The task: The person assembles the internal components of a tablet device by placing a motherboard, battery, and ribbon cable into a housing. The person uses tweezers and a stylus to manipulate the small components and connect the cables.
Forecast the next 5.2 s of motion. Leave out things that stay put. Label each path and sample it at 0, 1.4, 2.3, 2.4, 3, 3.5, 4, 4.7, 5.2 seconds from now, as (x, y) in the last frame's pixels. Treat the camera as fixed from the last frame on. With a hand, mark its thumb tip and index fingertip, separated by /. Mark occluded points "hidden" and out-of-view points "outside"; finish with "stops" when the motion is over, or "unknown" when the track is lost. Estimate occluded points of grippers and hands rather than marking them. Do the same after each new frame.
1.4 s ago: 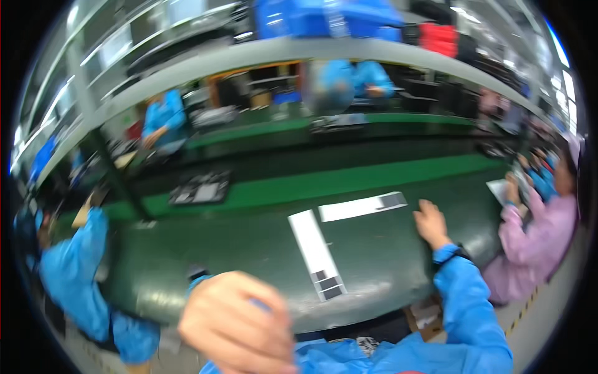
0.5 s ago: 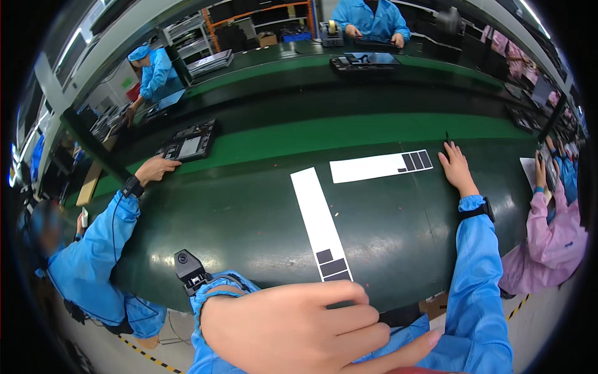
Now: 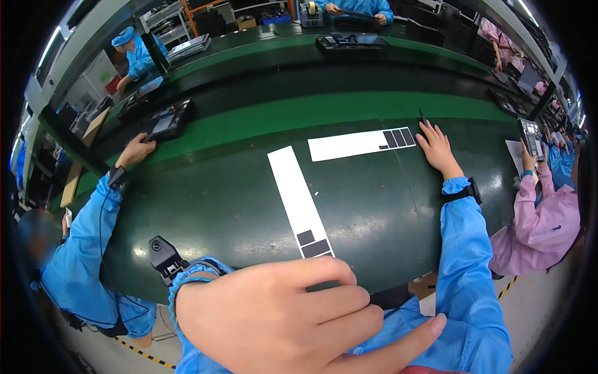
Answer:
black tweezers: (421, 116) (421, 116) (421, 116) (421, 116) (421, 116) (421, 116) (421, 116) (445, 96) (441, 144)
left hand: (373, 334)/(436, 321) (378, 330)/(431, 321) (376, 335)/(419, 322) (375, 335)/(415, 322) (381, 335)/(391, 309) (371, 350)/(382, 318) (362, 345)/(393, 293) (372, 332)/(388, 296) (374, 336)/(406, 321)

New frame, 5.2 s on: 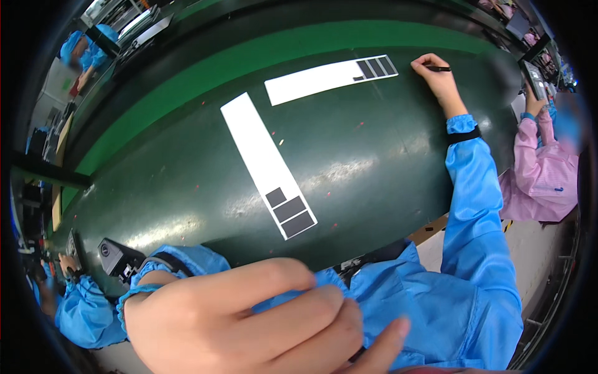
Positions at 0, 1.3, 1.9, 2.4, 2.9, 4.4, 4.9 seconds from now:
black tweezers: (435, 68) (463, 65) (450, 51) (451, 63) (435, 64) (441, 71) (440, 68)
left hand: (361, 337)/(402, 324) outside outside (323, 371)/(373, 355) (329, 369)/(370, 335) (340, 366)/(373, 328) (346, 358)/(381, 318)
right hand: (413, 64)/(416, 64) (418, 69)/(418, 61) (432, 61)/(436, 57) (444, 63)/(443, 64) (430, 72)/(430, 60) (428, 67)/(433, 53) (424, 67)/(430, 54)

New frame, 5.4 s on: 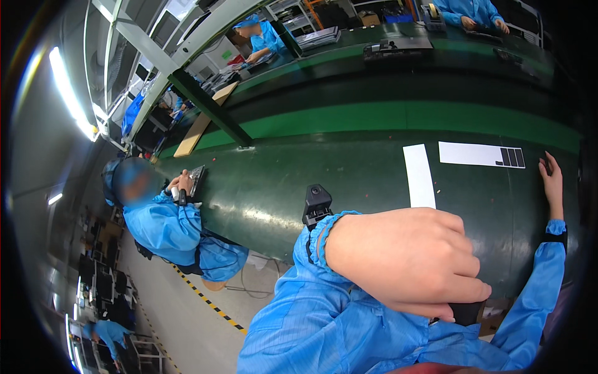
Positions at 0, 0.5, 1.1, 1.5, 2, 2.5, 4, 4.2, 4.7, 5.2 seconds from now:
black tweezers: (548, 165) (548, 166) (551, 169) (546, 163) (540, 161) (557, 116) (565, 227) (540, 215) (530, 139) (523, 159)
open tablet housing with battery and motherboard: hidden hidden hidden hidden hidden (555, 116) (507, 230) (492, 234) (489, 228) (489, 228)
left hand: (440, 319)/(471, 291) (432, 325)/(471, 299) (437, 325)/(463, 306) (430, 300)/(444, 253) (436, 267)/(455, 225) (425, 207)/(429, 185) (451, 217)/(455, 189) (453, 199)/(450, 173) (475, 171)/(462, 160) (486, 181)/(485, 160)
right hand: (542, 164)/(545, 151) (542, 161)/(545, 151) (542, 163)/(546, 156) (542, 157)/(542, 150) (534, 154)/(535, 148) (539, 121)/(550, 109) (548, 227)/(555, 215) (528, 223)/(534, 207) (529, 130)/(517, 136) (514, 153)/(513, 153)

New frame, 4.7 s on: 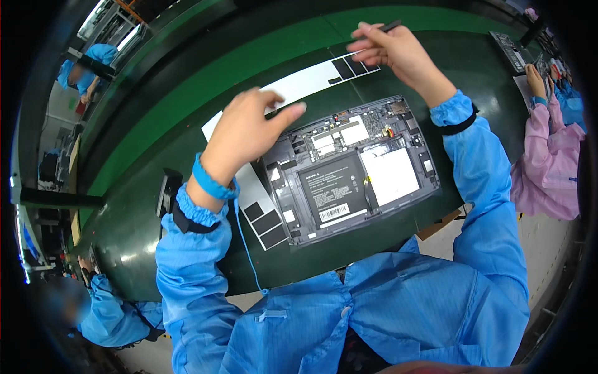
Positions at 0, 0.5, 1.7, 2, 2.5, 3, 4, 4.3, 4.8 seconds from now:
black tweezers: (378, 33) (375, 61) (386, 106) (389, 105) (386, 106) (386, 107) (385, 106) (386, 107) (390, 96)
small black adhesive strip: (335, 80) (335, 80) (342, 121) (348, 121) (345, 121) (346, 121) (346, 121) hidden hidden
left hand: (300, 109)/(282, 102) (326, 110)/(318, 84) (335, 122)/(327, 131) (340, 125)/(331, 134) (336, 124)/(323, 135) (337, 125)/(325, 133) (341, 126)/(324, 135) (340, 126)/(319, 139) (341, 123)/(319, 141)
right hand: (370, 22)/(357, 36) (358, 58)/(359, 58) (380, 96)/(374, 99) (381, 94)/(377, 100) (374, 99)/(374, 103) (373, 104)/(373, 105) (373, 102)/(374, 105) (373, 103)/(372, 105) (380, 88)/(376, 89)

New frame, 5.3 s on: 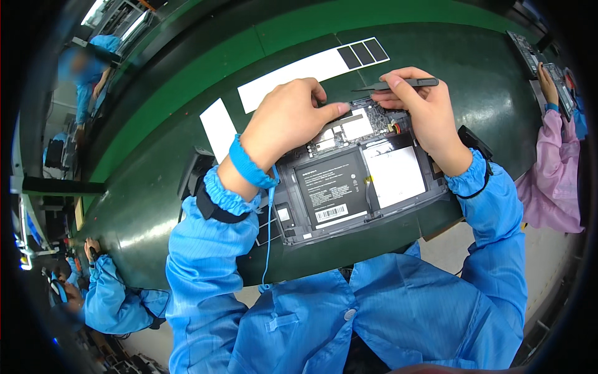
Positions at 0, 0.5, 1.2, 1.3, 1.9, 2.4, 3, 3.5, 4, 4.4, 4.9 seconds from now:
black tweezers: (397, 85) (393, 87) (285, 175) (273, 178) (271, 179) (356, 98) (359, 116) (358, 116) (351, 113) (293, 169) (268, 171)
small black adhesive strip: hidden hidden (260, 192) (260, 192) (256, 195) (315, 119) (322, 137) (321, 138) hidden hidden hidden
small black adhesive strip: hidden hidden hidden hidden hidden hidden (248, 206) (248, 206) (248, 206) (249, 200) (250, 193)
left hand: (341, 108)/(316, 104) (351, 113)/(326, 111) (272, 224)/(252, 197) (273, 223)/(250, 196) (272, 222)/(249, 193) (278, 191)/(270, 171) (317, 203)/(325, 173) (323, 211)/(324, 172) (327, 212)/(322, 164) (256, 220)/(246, 197) (263, 217)/(245, 189)
right hand: (390, 77)/(382, 79) (385, 79)/(378, 81) (275, 184)/(279, 170) (263, 188)/(268, 177) (261, 184)/(259, 172) (348, 92)/(342, 89) (353, 109)/(347, 107) (353, 110)/(348, 107) (347, 110)/(339, 104) (279, 169)/(282, 162) (255, 180)/(263, 173)

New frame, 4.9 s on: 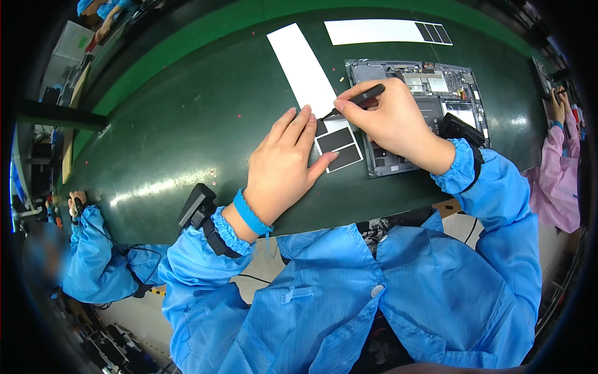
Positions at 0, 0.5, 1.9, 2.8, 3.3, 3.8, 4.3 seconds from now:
black tweezers: (355, 100) (397, 92) (474, 82) (476, 77) (512, 96) (514, 111) hidden
open tablet housing with battery and motherboard: (418, 116) (418, 116) (418, 116) (418, 116) (418, 116) (456, 84) outside
small black adhesive strip: (320, 123) (344, 111) (446, 90) (440, 83) hidden hidden hidden
left hand: (327, 154)/(314, 119) (326, 149)/(315, 118) (452, 151)/(461, 130) (449, 143)/(464, 113) (440, 123)/(451, 78) (383, 119)/(375, 73) (339, 83)/(335, 54)
right hand: (342, 105)/(343, 104) (390, 88)/(380, 87) (477, 77)/(467, 77) (477, 71)/(465, 68) (502, 81)/(489, 74) (507, 105)/(504, 87) outside

